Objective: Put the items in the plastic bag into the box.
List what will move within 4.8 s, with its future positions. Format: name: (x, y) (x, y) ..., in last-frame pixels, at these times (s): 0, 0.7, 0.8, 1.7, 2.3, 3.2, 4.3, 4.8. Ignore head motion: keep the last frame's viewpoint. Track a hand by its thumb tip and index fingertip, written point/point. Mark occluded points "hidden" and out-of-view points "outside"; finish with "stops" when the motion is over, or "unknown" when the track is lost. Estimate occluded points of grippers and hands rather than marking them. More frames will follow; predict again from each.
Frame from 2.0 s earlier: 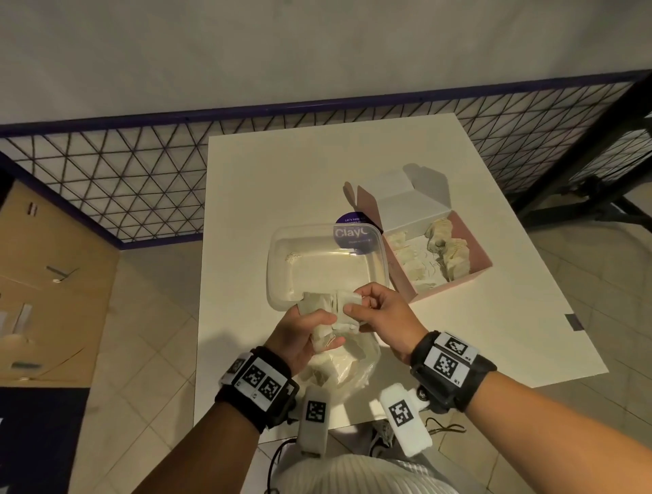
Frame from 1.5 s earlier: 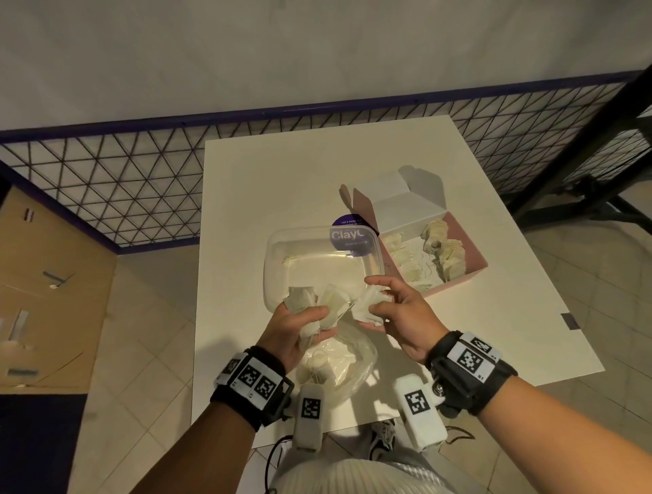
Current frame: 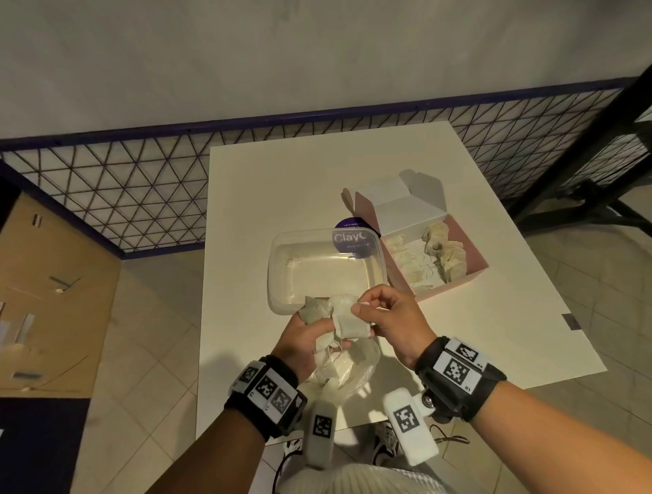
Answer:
bunch of white tea bags: (336, 319) (339, 329) (339, 331) (370, 341) (363, 324) (346, 315) (349, 303) (351, 324)
left hand: (343, 320)/(350, 306) (325, 286)/(333, 292) (326, 283)/(336, 290) (314, 287)/(311, 280) (355, 321)/(354, 319) (342, 319)/(349, 312) (349, 306)/(349, 305) (293, 280)/(308, 283)
right hand: (352, 310)/(360, 306) (356, 321)/(347, 309) (344, 326)/(335, 312) (366, 331)/(364, 329) (379, 309)/(375, 305) (354, 297)/(352, 281) (357, 288)/(357, 281) (357, 320)/(354, 314)

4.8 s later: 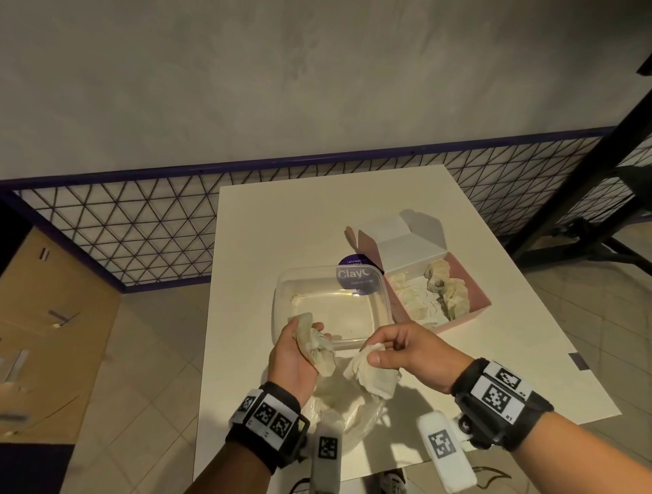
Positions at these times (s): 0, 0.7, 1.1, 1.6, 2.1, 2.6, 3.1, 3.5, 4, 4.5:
bunch of white tea bags: (359, 363) (339, 350) (337, 354) (370, 370) (365, 372) (374, 350) (356, 355) (362, 339) (335, 354) (349, 337)
left hand: (300, 317)/(314, 320) (306, 320)/(316, 318) (307, 313)/(319, 311) (297, 312)/(295, 319) (356, 369)/(359, 365) (345, 351)/(349, 356) (325, 310)/(349, 321) (315, 334)/(313, 334) (330, 318)/(352, 343) (333, 331)/(339, 328)
right hand: (365, 359)/(362, 352) (350, 351)/(344, 343) (342, 358)/(342, 357) (364, 359)/(365, 356) (375, 371)/(365, 367) (376, 340)/(372, 336) (354, 348)/(351, 344) (371, 330)/(370, 329) (353, 351)/(348, 352) (358, 323)/(354, 320)

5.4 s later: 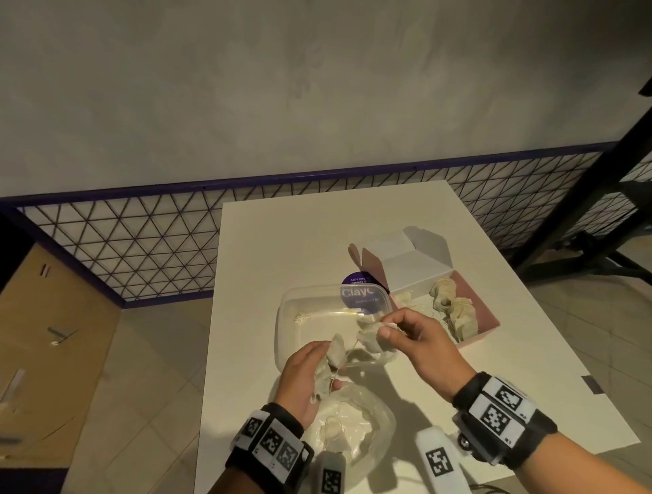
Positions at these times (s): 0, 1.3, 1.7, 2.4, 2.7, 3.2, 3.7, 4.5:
bunch of white tea bags: (359, 346) (361, 360) (365, 377) (358, 386) (358, 394) (362, 400) (361, 392) (369, 373)
left hand: (329, 345)/(338, 350) (333, 369)/(336, 346) (353, 380)/(357, 355) (343, 391)/(345, 365) (335, 367)/(345, 376) (320, 361)/(322, 383) (350, 373)/(354, 392) (321, 357)/(335, 356)
right hand: (380, 331)/(381, 332) (364, 359)/(352, 357) (364, 373)/(350, 374) (360, 385)/(344, 380) (357, 395)/(342, 387) (369, 390)/(367, 386) (362, 383)/(363, 357) (373, 367)/(376, 365)

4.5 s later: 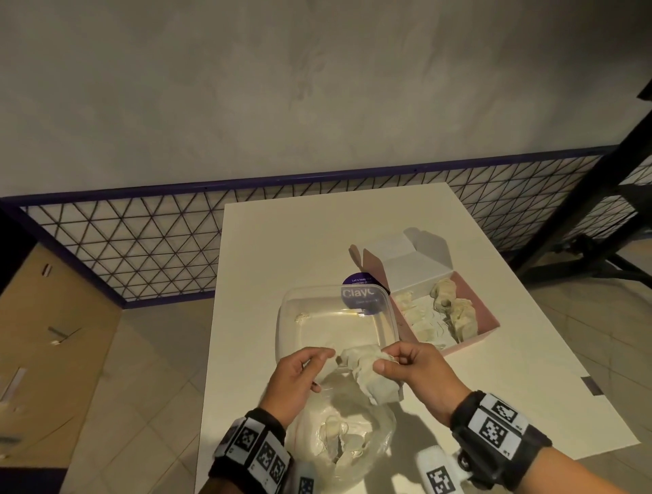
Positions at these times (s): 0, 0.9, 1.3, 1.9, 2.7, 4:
bunch of white tea bags: (370, 372) (369, 372) (371, 372) (388, 382) (380, 377) (412, 336)
left hand: (322, 356)/(336, 355) (350, 353)/(365, 365) (384, 386)/(378, 361) (395, 394)/(385, 373) (362, 349)/(389, 359) (363, 323)/(381, 341)
right hand: (374, 366)/(377, 363) (370, 358)/(373, 357) (373, 361)/(377, 353) (389, 380)/(388, 373) (371, 390)/(367, 347) (407, 344)/(405, 334)

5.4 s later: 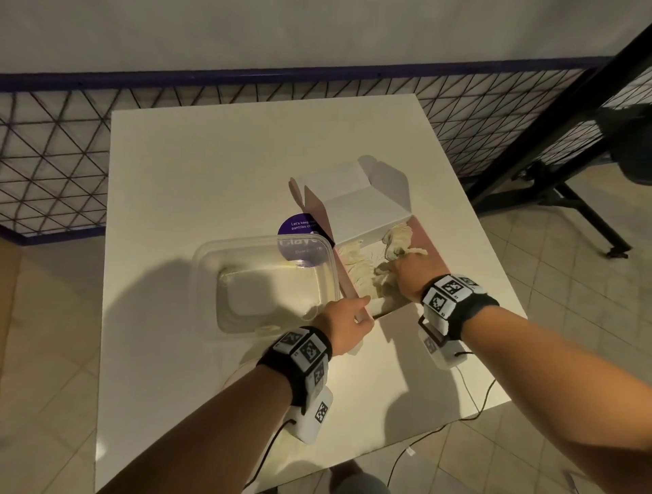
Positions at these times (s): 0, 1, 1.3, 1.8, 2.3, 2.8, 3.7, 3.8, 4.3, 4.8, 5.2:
bunch of white tea bags: (386, 284) (376, 296) (374, 298) (372, 297) (371, 299) (378, 297) stops
right hand: (395, 275)/(388, 271) (376, 297)/(369, 287) (377, 306)/(364, 286) (375, 304)/(362, 286) (376, 304)/(360, 288) (390, 269)/(387, 263) (396, 259)/(392, 264) (401, 264)/(400, 270) (379, 291)/(371, 287) (379, 282)/(373, 272) (369, 268)/(364, 245)

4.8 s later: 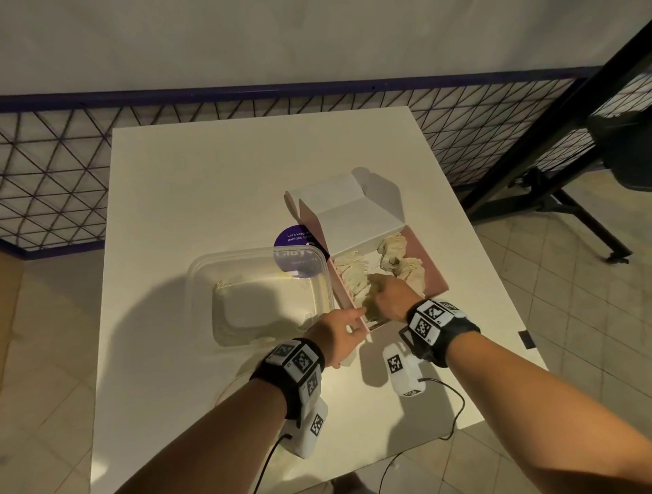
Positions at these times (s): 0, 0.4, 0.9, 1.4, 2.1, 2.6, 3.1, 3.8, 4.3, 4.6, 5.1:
single white tea bag: (348, 359) (348, 358) (329, 320) (350, 329) (412, 282) (406, 289) (407, 300) stops
small bunch of white tea bags: hidden hidden hidden (255, 453) (255, 453) (255, 453) (248, 420) (268, 419) (281, 418) (276, 431) (289, 404)
clear plastic bag: hidden hidden (286, 422) (286, 422) (265, 426) (267, 412) (270, 416) (292, 419) (286, 412) (291, 411) (283, 431)
left hand: (363, 326)/(363, 306) (361, 326)/(363, 307) (325, 299)/(340, 287) (315, 339)/(319, 323) (232, 427)/(245, 399) (232, 422)/(238, 368) (238, 442)/(246, 361) (253, 447)/(280, 363) (244, 441)/(276, 354) (248, 442)/(268, 359) (260, 410)/(265, 387)
right hand: (374, 292)/(368, 282) (364, 278)/(359, 255) (348, 295)/(344, 300) (357, 326)/(365, 328) (427, 288)/(415, 290) (412, 285)/(407, 249) (248, 449)/(252, 407) (283, 439)/(282, 396) (297, 403)/(292, 381) (302, 411)/(283, 401) (290, 379)/(292, 364)

